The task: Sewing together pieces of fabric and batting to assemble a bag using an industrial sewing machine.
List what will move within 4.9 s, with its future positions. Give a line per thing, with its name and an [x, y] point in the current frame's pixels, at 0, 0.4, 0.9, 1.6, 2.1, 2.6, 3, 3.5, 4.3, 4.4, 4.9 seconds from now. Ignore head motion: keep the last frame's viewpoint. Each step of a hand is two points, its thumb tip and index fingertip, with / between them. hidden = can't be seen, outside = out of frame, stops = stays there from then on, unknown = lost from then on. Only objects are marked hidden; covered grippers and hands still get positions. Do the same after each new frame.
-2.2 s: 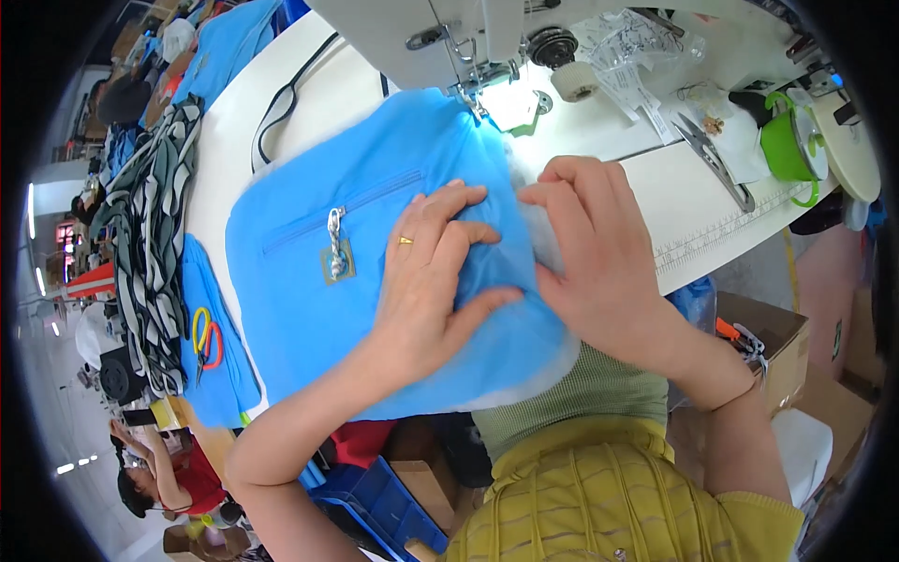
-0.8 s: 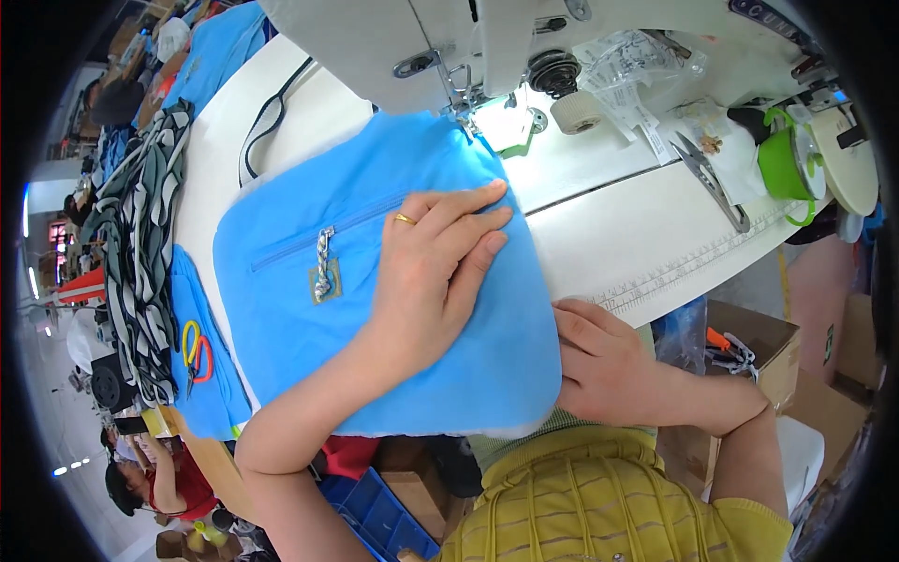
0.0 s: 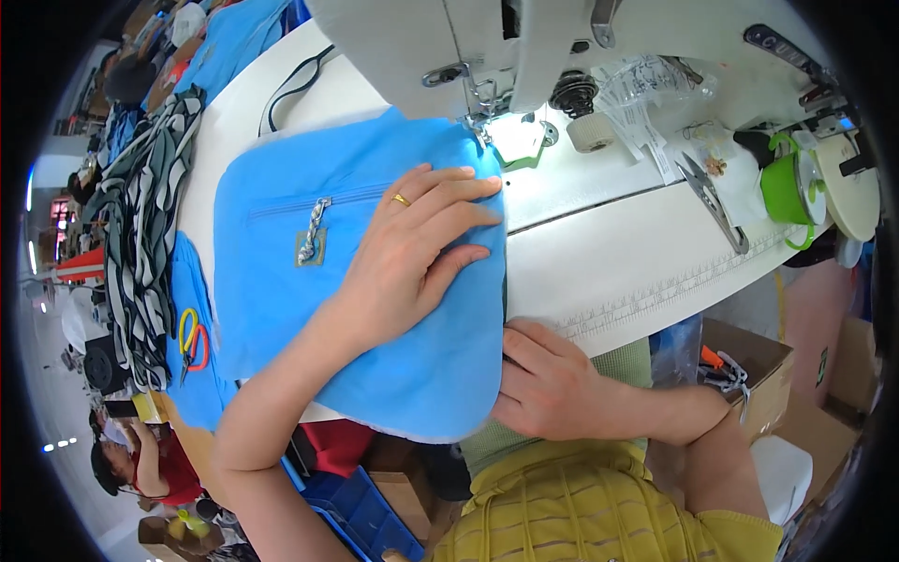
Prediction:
blue zippered fabric panel with batting: [368, 274] [381, 274] [391, 279] [407, 285] [407, 288] [408, 289] [406, 285] [406, 286] [404, 281] [405, 281] [397, 285]
left hand: [473, 253]/[493, 222] [487, 234]/[505, 192] [507, 371]/[517, 313] [490, 372]/[524, 343] [481, 369]/[484, 360] [487, 363]/[487, 358] [478, 364]/[484, 359] [479, 371]/[474, 363] [478, 365]/[522, 342] [485, 368]/[518, 344] [484, 372]/[492, 359]
right hand: [498, 398]/[490, 380] [538, 374]/[525, 355] [540, 379]/[531, 348] [541, 374]/[542, 357] [534, 367]/[538, 357] [534, 374]/[533, 371] [533, 366]/[526, 364] [532, 368]/[525, 362] [533, 365]/[525, 363] [535, 369]/[531, 358] [529, 364]/[533, 341]

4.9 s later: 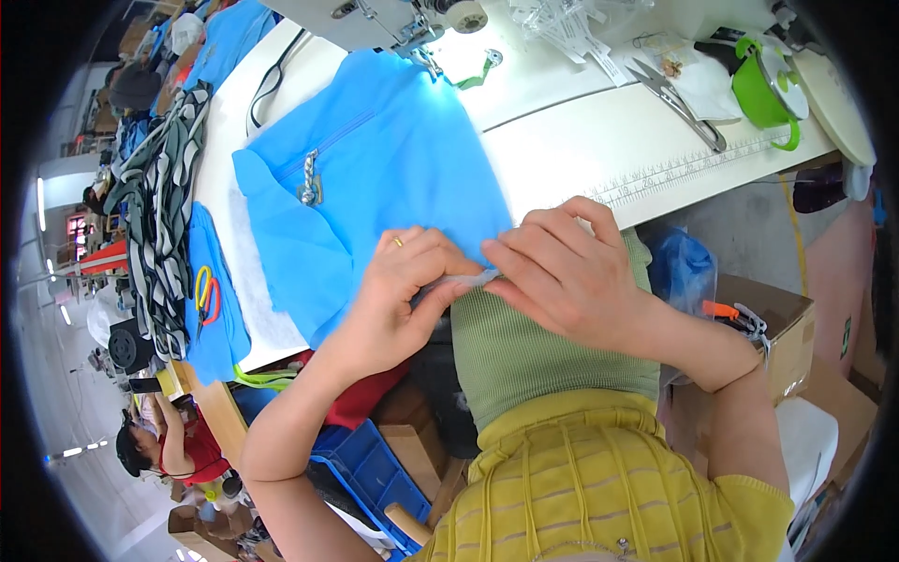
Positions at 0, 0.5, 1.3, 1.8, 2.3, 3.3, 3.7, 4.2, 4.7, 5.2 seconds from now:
blue zippered fabric panel with batting: [372, 204] [363, 201] [350, 165] [341, 147] [328, 128] [324, 126] [324, 125] [323, 125] [318, 124] [313, 136]
left hand: [462, 287]/[468, 272] [452, 163]/[455, 125] [443, 132]/[460, 110] [455, 181]/[466, 143] [441, 143]/[448, 111] [430, 140]/[430, 137] [426, 142]/[439, 126] [434, 151]/[451, 133] [431, 130]/[450, 106] [420, 115]/[437, 100]
right hand: [507, 278]/[504, 250] [516, 274]/[496, 259] [507, 219]/[496, 204] [506, 205]/[478, 171] [503, 174]/[468, 132] [506, 169]/[471, 149] [501, 167]/[455, 142] [500, 171]/[454, 148] [490, 150]/[460, 121] [479, 142]/[454, 122]

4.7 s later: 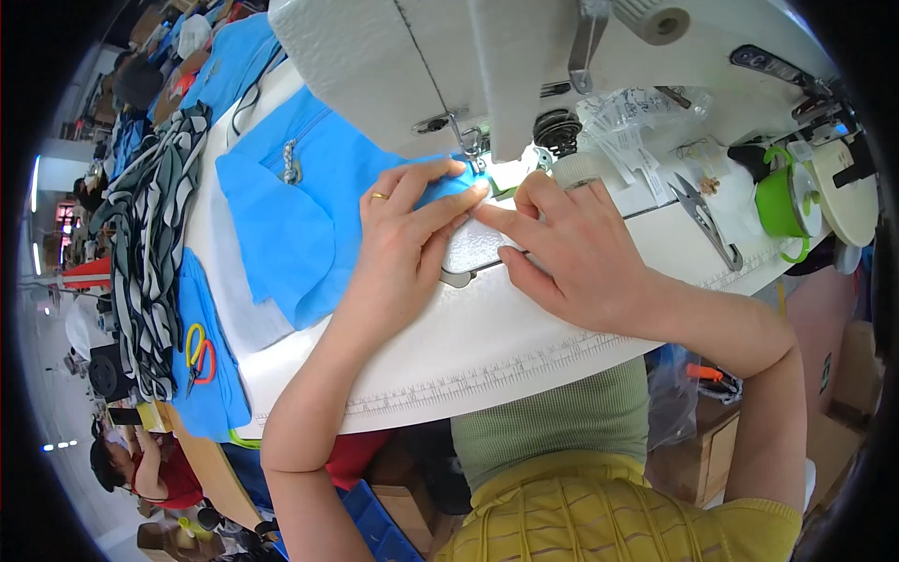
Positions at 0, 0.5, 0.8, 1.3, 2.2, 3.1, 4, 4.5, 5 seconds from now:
blue zippered fabric panel with batting: [334, 200] [328, 213] [327, 218] [356, 296] [355, 289] [359, 297] [406, 326] [404, 321] [405, 312]
left hand: [458, 222]/[482, 198] [447, 202]/[468, 187] [442, 212]/[473, 188] [434, 224]/[463, 183] [431, 205]/[430, 204] [464, 244]/[484, 208] [464, 244]/[459, 237] [475, 242]/[489, 212] [480, 240]/[495, 202]
right hand: [519, 254]/[494, 220] [509, 244]/[486, 219] [511, 245]/[487, 214] [515, 234]/[490, 200] [518, 257]/[479, 238] [524, 263]/[492, 252] [524, 275]/[513, 238] [527, 297]/[524, 279] [532, 279]/[518, 252]

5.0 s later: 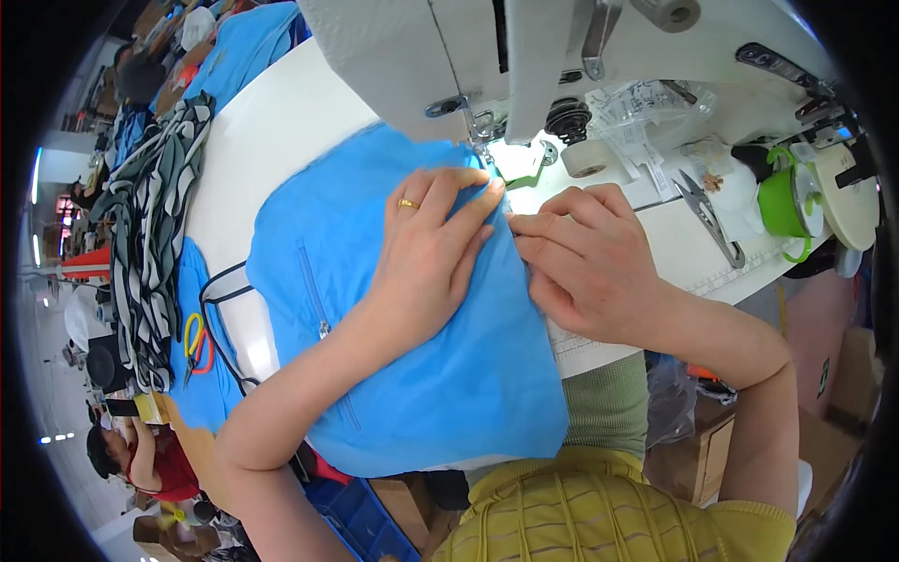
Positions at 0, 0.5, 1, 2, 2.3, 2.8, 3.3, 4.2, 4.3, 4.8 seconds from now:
blue zippered fabric panel with batting: [407, 302] [406, 299] [401, 300] [408, 297] [410, 303] [400, 311] [409, 322] [413, 331] stops
left hand: [484, 231]/[500, 194] [349, 231]/[339, 189] [478, 215]/[479, 180] [476, 226]/[490, 194] [340, 244]/[328, 200] [476, 342]/[472, 328] [521, 381]/[510, 329] [482, 415]/[505, 409] [484, 414]/[510, 403] [504, 418]/[527, 404]
right hand: [536, 271]/[523, 244] [540, 326]/[530, 290] [530, 327]/[529, 304] [545, 322]/[535, 291] [537, 342]/[527, 306] [540, 377]/[527, 334] [536, 376]/[540, 349] [523, 376]/[546, 368] [525, 379]/[547, 372] [529, 394]/[548, 377]

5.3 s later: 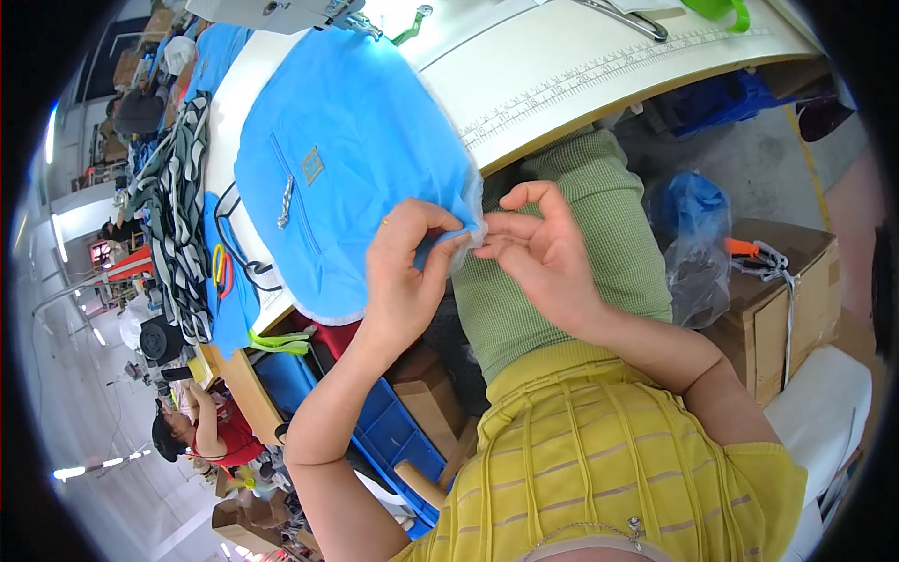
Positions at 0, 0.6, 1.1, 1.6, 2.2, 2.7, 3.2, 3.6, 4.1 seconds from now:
blue zippered fabric panel with batting: [357, 177] [357, 176] [359, 176] [360, 176] [362, 176] [358, 173] [350, 170] [351, 168] [342, 145]
left hand: [455, 240]/[450, 232] [448, 234]/[443, 226] [460, 244]/[467, 227] [461, 245]/[474, 226] [469, 260]/[480, 231] [451, 249]/[472, 224] [417, 114]/[416, 92] [425, 111]/[420, 80] [412, 88]/[413, 64]
right hand: [492, 245]/[504, 203] [475, 241]/[492, 205] [478, 244]/[492, 175] [478, 238]/[488, 177] [486, 245]/[493, 178] [511, 229]/[477, 177] [487, 232]/[474, 218] [505, 232]/[487, 221] [487, 190]/[469, 176]

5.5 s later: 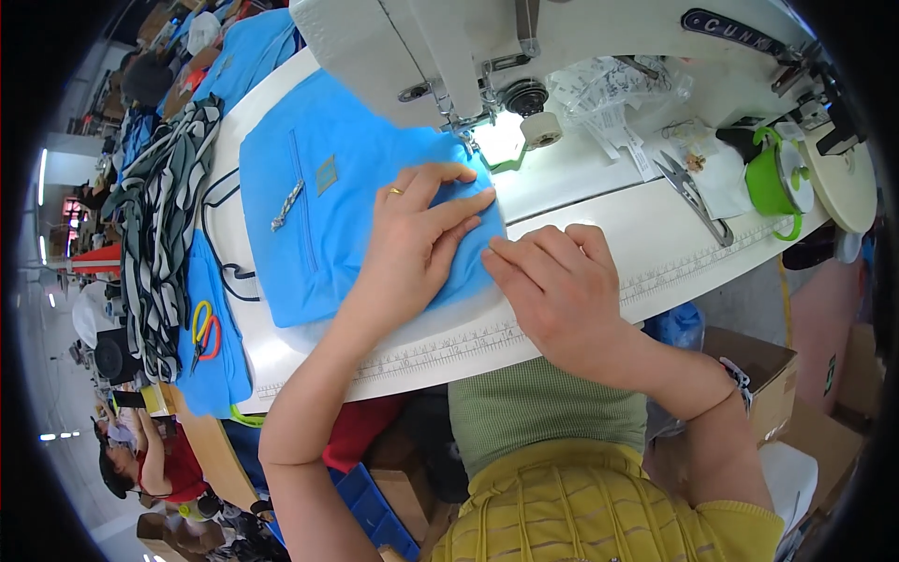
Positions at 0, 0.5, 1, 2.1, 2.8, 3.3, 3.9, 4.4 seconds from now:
blue zippered fabric panel with batting: [368, 204] [365, 193] [359, 184] [352, 166] [341, 170] [342, 170] [334, 183] [350, 240]
left hand: [466, 224]/[489, 200] [473, 206]/[491, 180] [443, 257]/[482, 226] [453, 209]/[480, 166] [432, 173]/[434, 171] [435, 180]/[450, 169] [453, 198]/[472, 182] [442, 209]/[447, 184]
right hand: [511, 287]/[501, 256] [512, 250]/[511, 244] [523, 248]/[504, 215] [525, 239]/[507, 206] [505, 230]/[469, 196] [502, 232]/[462, 201] [502, 225]/[471, 200] [513, 223]/[485, 203]

